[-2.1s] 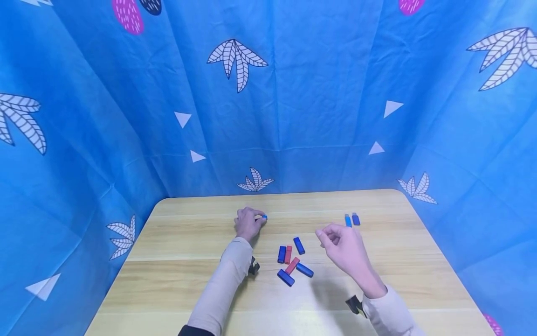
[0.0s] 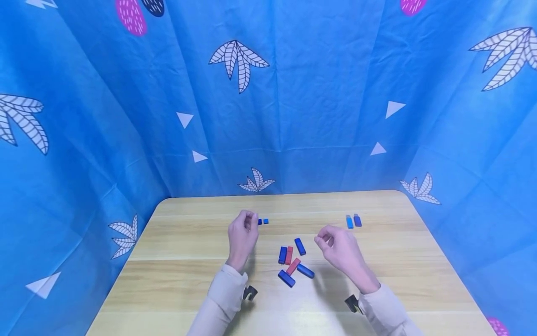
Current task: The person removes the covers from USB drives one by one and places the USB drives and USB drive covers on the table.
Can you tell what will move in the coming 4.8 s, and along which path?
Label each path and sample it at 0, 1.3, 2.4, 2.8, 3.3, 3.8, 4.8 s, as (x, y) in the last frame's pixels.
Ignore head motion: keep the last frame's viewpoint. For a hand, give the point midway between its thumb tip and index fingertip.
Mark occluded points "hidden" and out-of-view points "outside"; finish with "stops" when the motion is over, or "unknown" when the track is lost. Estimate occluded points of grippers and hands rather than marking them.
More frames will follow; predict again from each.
blue USB drive: (308, 273) (305, 271) (308, 244) (306, 241) (300, 245) (299, 248) (297, 252)
blue USB cap: (300, 268) (300, 267) (304, 237) (302, 234) (295, 241) hidden hidden
left hand: (253, 216) (254, 228) (273, 232) (283, 236) (290, 239) (293, 244) (289, 246)
right hand: (314, 241) (303, 275) (304, 250) (301, 248) (294, 253) (290, 258) (296, 262)

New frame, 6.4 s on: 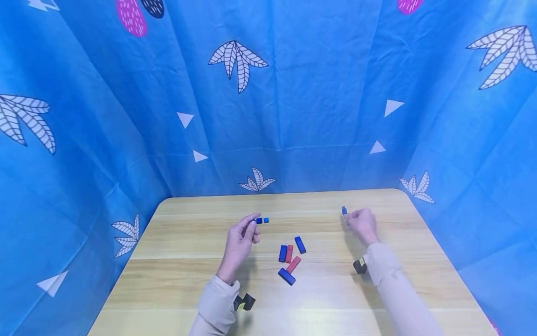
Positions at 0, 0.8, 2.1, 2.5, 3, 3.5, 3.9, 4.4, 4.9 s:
blue USB cap: hidden (261, 218) (273, 215) (274, 216) (274, 218) stops
left hand: (254, 219) (260, 225) (270, 215) (271, 216) (270, 218) (271, 220) (270, 220) (264, 202) (255, 211)
right hand: (343, 220) (341, 228) (322, 231) (317, 239) (312, 249) (311, 252) (312, 252) (309, 250) (298, 254)

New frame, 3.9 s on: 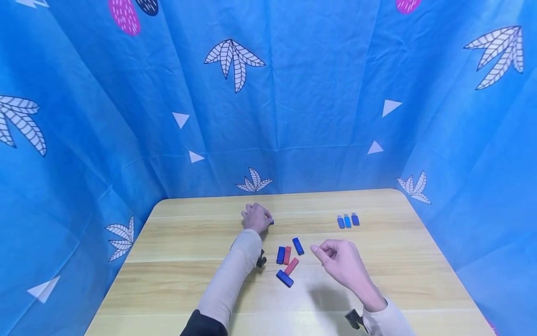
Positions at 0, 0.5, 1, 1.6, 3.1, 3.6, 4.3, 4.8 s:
dark blue USB drive: (287, 280) (287, 280) (287, 280) (285, 281) (289, 264) (292, 248) (294, 253) (293, 254)
dark blue USB cap: (279, 273) (279, 273) (279, 273) (279, 275) (282, 261) (287, 242) (288, 247) (288, 251)
left hand: (268, 221) (261, 203) (252, 212) (244, 231) (254, 238) (274, 238) (289, 247) (288, 250)
right hand: (310, 254) (308, 252) (297, 256) (281, 277) (285, 271) (289, 258) (287, 263) (285, 265)

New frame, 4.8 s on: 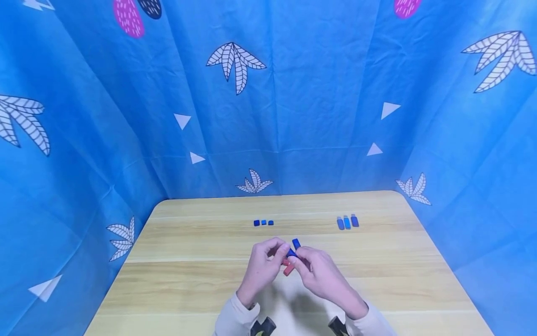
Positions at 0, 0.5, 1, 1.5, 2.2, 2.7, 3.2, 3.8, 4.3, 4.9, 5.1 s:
dark blue USB drive: (293, 254) (311, 251) (313, 232) (325, 212) (332, 215) (333, 222) stops
dark blue USB cap: (289, 250) (263, 235) (241, 222) (241, 222) (246, 227) (247, 227) (249, 229) (250, 229) (258, 220) (272, 213) (275, 213)
right hand: (285, 265) (312, 267) (311, 241) (325, 220) (333, 222) (332, 231) (332, 233) (334, 234) (334, 221) (328, 222) (324, 228)

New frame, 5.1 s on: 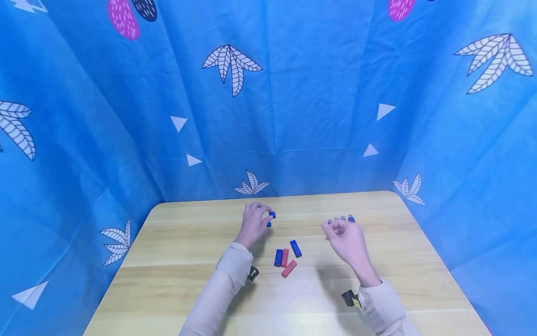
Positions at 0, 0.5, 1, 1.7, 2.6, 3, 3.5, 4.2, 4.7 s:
dark blue USB drive: (296, 251) (296, 251) (296, 251) (296, 251) (296, 251) (296, 249) (297, 246) (293, 232) (291, 238)
dark blue USB cap: (293, 244) (293, 244) (293, 244) (293, 244) (293, 244) (293, 242) (295, 240) (290, 226) (286, 232)
left hand: (269, 215) (270, 219) (272, 223) (271, 221) (249, 231) (252, 237) (256, 242) (264, 233) (278, 231)
right hand: (321, 230) (313, 243) (311, 251) (312, 248) (299, 245) (295, 253) (293, 253) (290, 240) (286, 246)

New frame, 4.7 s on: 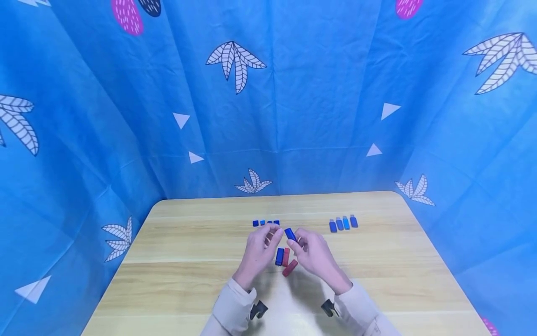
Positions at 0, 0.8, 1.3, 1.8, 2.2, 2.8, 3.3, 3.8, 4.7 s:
dark blue USB drive: (293, 238) (293, 246) (293, 248) (311, 245) (316, 222) (326, 212) (328, 214) (326, 217) (326, 223)
dark blue USB cap: (288, 231) hidden hidden hidden hidden (255, 226) (258, 227) (258, 229) (261, 230)
left hand: (280, 231) (290, 241) (290, 243) unknown
right hand: (288, 246) (286, 256) (287, 258) (308, 257) (312, 232) (323, 219) (325, 222) (324, 226) (324, 233)

